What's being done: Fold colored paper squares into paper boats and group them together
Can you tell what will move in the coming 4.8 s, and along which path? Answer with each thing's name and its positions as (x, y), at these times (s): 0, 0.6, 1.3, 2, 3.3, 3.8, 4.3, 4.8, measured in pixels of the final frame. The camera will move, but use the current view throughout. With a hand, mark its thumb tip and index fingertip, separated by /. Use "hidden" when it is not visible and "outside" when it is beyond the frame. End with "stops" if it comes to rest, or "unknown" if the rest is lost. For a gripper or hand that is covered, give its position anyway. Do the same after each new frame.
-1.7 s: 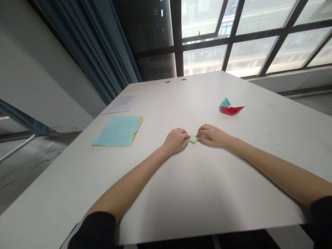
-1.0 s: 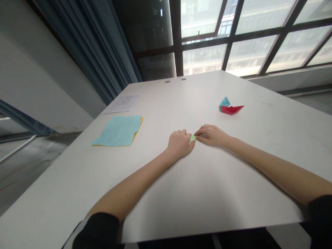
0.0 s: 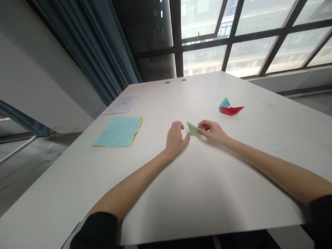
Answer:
green paper boat: (192, 129) (190, 128) (193, 131) (190, 129) (195, 135) (195, 138) (194, 138) (195, 134)
left hand: (188, 135)/(185, 129) (192, 130)/(188, 132) (188, 130)/(189, 127) (193, 135)/(191, 132) (189, 138)/(193, 137) (192, 141)/(192, 139) (190, 138)/(190, 139) (190, 134)/(191, 134)
right hand: (197, 131)/(198, 130) (193, 136)/(194, 133) (198, 130)/(194, 127) (196, 130)/(195, 128) (198, 133)/(197, 133) (198, 142)/(194, 136) (198, 140)/(194, 136) (198, 132)/(195, 134)

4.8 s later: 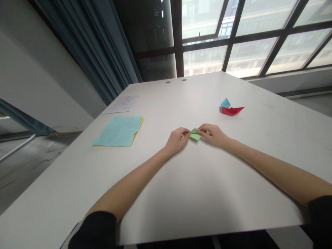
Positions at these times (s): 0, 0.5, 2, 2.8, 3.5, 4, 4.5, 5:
left hand: (190, 134)/(191, 134) (190, 132)/(189, 130) (192, 132)/(189, 133) (189, 130)/(188, 128) (193, 133)/(194, 133) (188, 130)/(189, 129) (189, 134)/(192, 132) (191, 135)/(192, 133)
right hand: (198, 132)/(196, 134) (197, 131)/(196, 126) (196, 131)/(195, 132) (195, 135)/(196, 134) (196, 131)/(195, 131) (199, 131)/(200, 132) (200, 134)/(197, 132) (197, 136)/(193, 133)

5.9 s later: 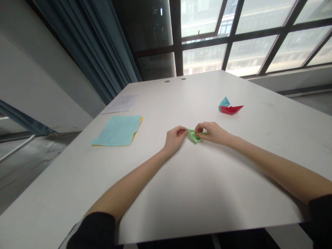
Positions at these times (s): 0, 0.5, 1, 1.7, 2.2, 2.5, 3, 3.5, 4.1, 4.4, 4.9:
green paper boat: (195, 137) (195, 136) (193, 125) (193, 128) (188, 131) (194, 133) (195, 135) (194, 138) (189, 129) (194, 132) (194, 136)
left hand: (188, 133)/(188, 132) (187, 131)/(187, 130) (191, 130)/(188, 125) (192, 130)/(188, 126) (191, 130)/(188, 128) (196, 135)/(193, 134) (195, 134)/(192, 137) (195, 132)/(192, 137) (188, 126)/(187, 129) (187, 128)/(180, 120) (188, 136)/(190, 135)
right hand: (198, 135)/(196, 135) (197, 134)/(195, 135) (195, 126)/(195, 124) (194, 130)/(194, 128) (194, 128)/(194, 127) (195, 125)/(195, 127) (197, 125)/(196, 126) (194, 127)/(193, 129) (193, 130)/(194, 129) (201, 131)/(199, 131) (198, 136)/(196, 136)

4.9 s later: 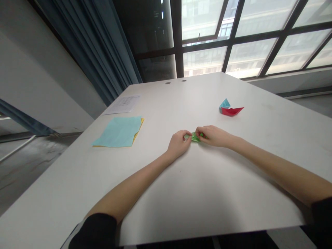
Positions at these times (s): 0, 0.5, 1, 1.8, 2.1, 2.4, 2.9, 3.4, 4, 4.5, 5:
green paper boat: (196, 138) (197, 136) (197, 137) (197, 138) (214, 125) (243, 118) (237, 119) (242, 118) stops
left hand: (190, 138)/(192, 137) (193, 139)/(193, 135) (195, 139)/(194, 134) (194, 140)/(192, 132) (199, 146)/(190, 130) (199, 148)/(191, 134) (198, 148)/(190, 135) (198, 148)/(191, 134) (174, 137)/(173, 128) (137, 136)/(130, 131) unknown
right hand: (199, 138)/(198, 137) (200, 140)/(194, 132) (200, 140)/(195, 133) (200, 133)/(198, 135) (219, 120)/(216, 122) (245, 114)/(243, 114) (240, 116)/(239, 115) (224, 113)/(224, 114) (202, 135)/(197, 129) (203, 134)/(197, 129) unknown

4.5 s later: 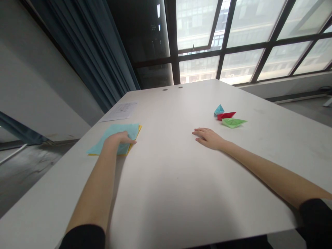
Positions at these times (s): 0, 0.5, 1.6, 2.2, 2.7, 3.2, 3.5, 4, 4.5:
light blue paper square: (115, 138) hidden (184, 141) (185, 139) (185, 139) (187, 144) (188, 144) (188, 146) (185, 146)

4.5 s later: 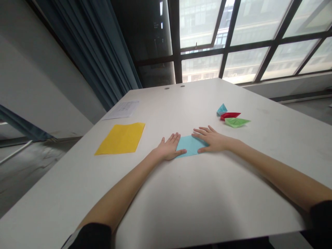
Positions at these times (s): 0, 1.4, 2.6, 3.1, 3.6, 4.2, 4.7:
light blue paper square: (190, 145) (191, 143) (190, 139) (190, 134) (192, 142) stops
left hand: (187, 151)/(182, 135) (166, 128)/(173, 126) (169, 134)/(166, 131) (170, 136)/(169, 135) (169, 137)/(172, 136) (182, 144)/(185, 140) (189, 153)/(188, 140)
right hand: (199, 152)/(192, 135) (196, 133)/(195, 136) (204, 135)/(210, 134) (206, 134)/(210, 133) (210, 134)/(206, 134) (201, 140)/(196, 138) (198, 149)/(193, 139)

